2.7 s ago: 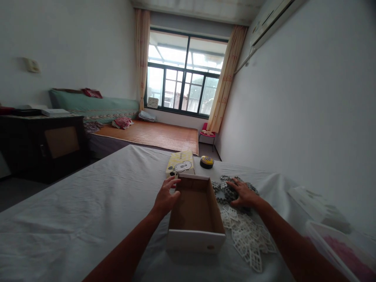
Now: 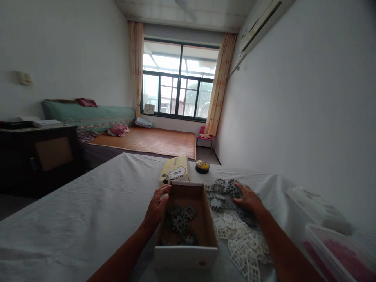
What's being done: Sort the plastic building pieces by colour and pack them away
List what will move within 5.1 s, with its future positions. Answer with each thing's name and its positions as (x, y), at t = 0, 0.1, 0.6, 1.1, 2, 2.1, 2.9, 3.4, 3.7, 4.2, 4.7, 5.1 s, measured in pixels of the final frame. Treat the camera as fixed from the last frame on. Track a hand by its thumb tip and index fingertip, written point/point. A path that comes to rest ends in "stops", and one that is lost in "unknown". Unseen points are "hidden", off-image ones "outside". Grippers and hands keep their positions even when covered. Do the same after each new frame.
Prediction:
handful of grey plastic pieces: (233, 189) (233, 189) (233, 189) (244, 179) (185, 221) (185, 221) (185, 221) (185, 221) (185, 221) (185, 221) hidden hidden
handful of grey plastic pieces: hidden hidden hidden hidden hidden hidden (216, 199) (220, 193) (225, 193) (219, 175) (181, 220) (181, 220)
handful of grey plastic pieces: hidden hidden hidden hidden hidden hidden hidden hidden hidden (247, 217) (247, 217) (240, 209)
right hand: (235, 198)/(235, 183) (235, 199)/(234, 184) (236, 198)/(234, 184) (239, 181)/(241, 173) (205, 197)/(196, 189) (207, 189)/(200, 182) (216, 209)/(212, 195) (223, 198)/(217, 190) (228, 192)/(224, 186) (222, 182)/(218, 174) (252, 210)/(248, 196) (246, 213)/(237, 201)

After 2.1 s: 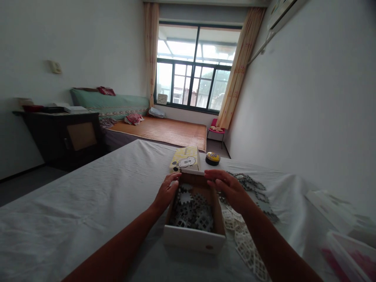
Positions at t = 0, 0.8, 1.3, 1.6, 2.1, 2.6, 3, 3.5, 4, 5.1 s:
handful of grey plastic pieces: hidden (225, 192) (230, 186) (235, 186) (231, 167) (189, 206) stops
handful of grey plastic pieces: hidden hidden hidden hidden (258, 213) (258, 213) (251, 204) (255, 195) (214, 180) (197, 207)
right hand: (218, 180)/(211, 172) (224, 201)/(221, 187) (232, 191)/(226, 183) (237, 186)/(234, 179) (234, 175)/(230, 167) (263, 206)/(260, 192) (256, 209)/(247, 196) (257, 198)/(250, 189) (213, 185)/(211, 168) (218, 201)/(216, 196)

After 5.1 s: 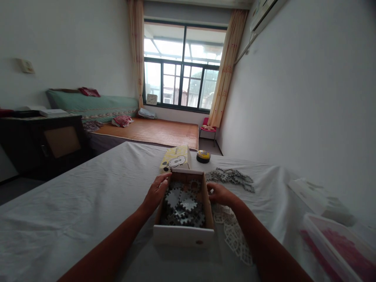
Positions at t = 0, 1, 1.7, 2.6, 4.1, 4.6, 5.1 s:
handful of grey plastic pieces: (235, 177) (229, 176) (240, 174) (180, 198) (183, 196) hidden hidden
right hand: (208, 197)/(206, 192) (232, 188)/(226, 170) (243, 179)/(235, 168) (184, 199)/(180, 197) (224, 171)/(225, 169) (218, 185)/(215, 168) (221, 187)/(220, 176)

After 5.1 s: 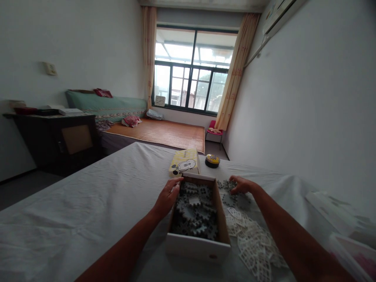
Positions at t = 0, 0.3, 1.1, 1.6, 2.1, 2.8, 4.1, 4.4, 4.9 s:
yellow cartoon shoebox lid: (184, 162) (184, 162) (184, 162) (184, 162) (184, 162) (184, 162) (184, 162) (184, 164) (190, 148)
handful of grey plastic pieces: (230, 186) (233, 185) (205, 180) (199, 196) (199, 196) hidden hidden hidden hidden
handful of grey plastic pieces: (242, 201) (242, 201) (242, 201) (242, 201) (226, 198) (197, 192) hidden hidden hidden
left hand: (179, 185)/(183, 179) (178, 185)/(183, 179) (178, 186)/(183, 180) (178, 185)/(183, 179) (178, 186)/(183, 180) (178, 186)/(183, 179) (168, 180)/(170, 175) (169, 173)/(168, 169) (179, 154)/(179, 156)
right hand: (232, 194)/(230, 182) (234, 191)/(234, 182) (210, 181)/(207, 175) (240, 203)/(236, 190) unknown

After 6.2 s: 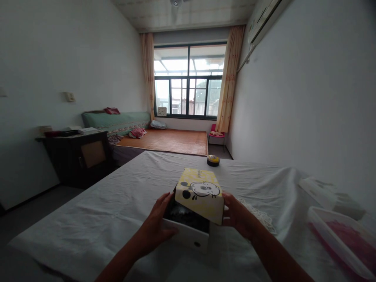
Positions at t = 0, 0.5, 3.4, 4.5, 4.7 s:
white cardboard shoebox: (187, 225) (200, 227) (285, 190) stops
yellow cartoon shoebox lid: (200, 193) (201, 203) (300, 184) stops
round black tin: (213, 163) (213, 163) (212, 197) (211, 202) (211, 202)
round yellow tin lid: (213, 159) (213, 159) (213, 190) (253, 188) (255, 191)
left hand: (175, 229)/(174, 194) (178, 209)/(178, 201) (211, 207)/(206, 177) (210, 217)/(206, 183) (211, 217)/(207, 185)
right hand: (223, 193)/(215, 191) (222, 208)/(219, 199) (234, 226)/(227, 224) (258, 178)/(255, 180) (263, 184)/(261, 187)

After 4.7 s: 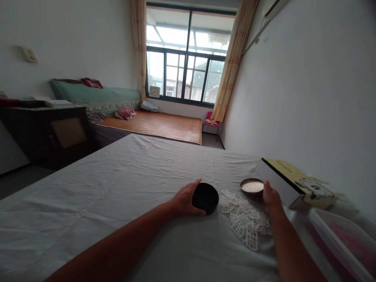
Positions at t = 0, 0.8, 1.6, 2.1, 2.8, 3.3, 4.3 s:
handful of white lattice pieces: (246, 219) (237, 216) (244, 204) (206, 191) (207, 200) stops
handful of white lattice pieces: hidden hidden (227, 204) (227, 204) (227, 204) (241, 206) (239, 204)
right hand: (263, 180)/(257, 182) (227, 220)/(228, 197) (238, 202)/(240, 197) (204, 194)/(203, 189) (223, 175)/(217, 180) (234, 210)/(231, 203) (239, 216)/(235, 200)

